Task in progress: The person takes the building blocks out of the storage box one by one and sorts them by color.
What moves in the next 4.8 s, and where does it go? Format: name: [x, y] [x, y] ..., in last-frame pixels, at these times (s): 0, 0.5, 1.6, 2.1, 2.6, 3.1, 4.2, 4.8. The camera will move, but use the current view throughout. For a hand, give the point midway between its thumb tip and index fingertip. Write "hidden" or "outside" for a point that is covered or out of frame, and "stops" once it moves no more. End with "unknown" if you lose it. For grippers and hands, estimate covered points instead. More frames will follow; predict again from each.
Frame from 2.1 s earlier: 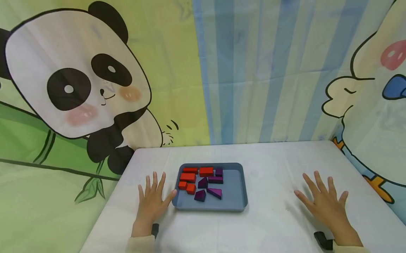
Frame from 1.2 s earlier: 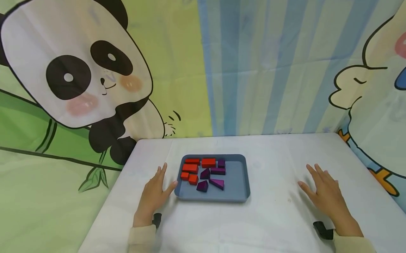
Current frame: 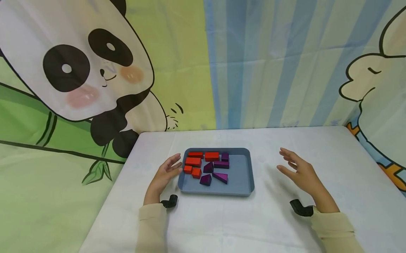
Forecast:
long purple wedge block: [221, 177] [221, 177] [221, 177] [220, 178] [232, 170] [251, 157] [260, 156] [259, 155]
left hand: [179, 163] [181, 168] stops
right hand: [278, 159] [258, 158] [222, 179] [221, 180] [233, 171] [253, 157] [264, 157] [263, 148]

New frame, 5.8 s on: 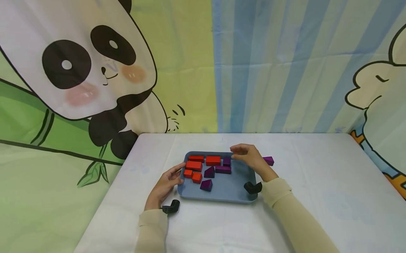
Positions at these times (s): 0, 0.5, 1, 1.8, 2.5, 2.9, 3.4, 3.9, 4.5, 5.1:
small purple cube block: [227, 162] [227, 161] [226, 162] [229, 159] [260, 151] [276, 153] [281, 158] stops
right hand: [230, 153] [226, 161] [225, 163] [228, 158] [260, 150] [276, 151] [282, 155] [281, 157] [276, 148] [250, 147]

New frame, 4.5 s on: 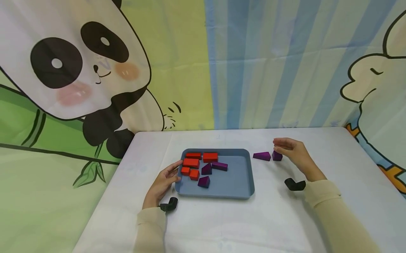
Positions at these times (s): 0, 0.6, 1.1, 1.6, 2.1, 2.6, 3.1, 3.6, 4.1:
purple rectangular bar block: [219, 166] [219, 166] [219, 166] [219, 166] [220, 163] [227, 152] [243, 147] [265, 147] [288, 149]
right hand: [273, 144] [246, 143] [227, 149] [220, 164] [222, 162] [229, 151] [247, 147] [269, 146] [292, 148]

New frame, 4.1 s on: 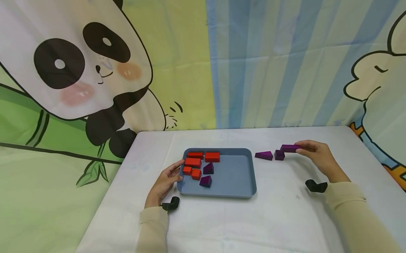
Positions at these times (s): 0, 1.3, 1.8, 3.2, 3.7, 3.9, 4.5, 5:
purple trapezoid block: [206, 181] [206, 181] [206, 181] [206, 181] [206, 181] [206, 181] [209, 178] [225, 164]
right hand: [294, 147] [299, 151] [286, 145] [223, 161] [210, 174] [208, 177] [208, 177] [227, 162]

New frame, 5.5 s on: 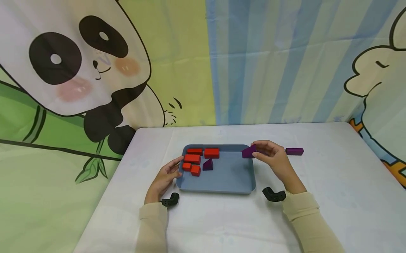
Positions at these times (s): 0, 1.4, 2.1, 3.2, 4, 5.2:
purple trapezoid block: [249, 152] [314, 145] [312, 151] stops
right hand: [252, 149] [315, 141] [317, 146] [279, 133] [238, 138] [212, 155]

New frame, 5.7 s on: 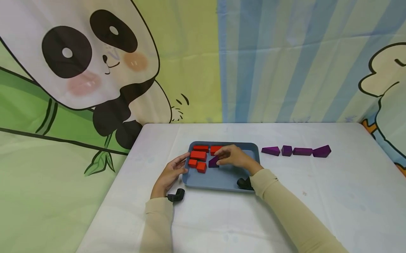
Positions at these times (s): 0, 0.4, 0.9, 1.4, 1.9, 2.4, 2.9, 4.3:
purple trapezoid block: [214, 162] [218, 156] [230, 147] [253, 143] [282, 141] [311, 141] [334, 140] [339, 153]
right hand: [215, 160] [218, 153] [231, 144] [255, 140] [284, 139] [315, 137] [339, 136] [343, 147]

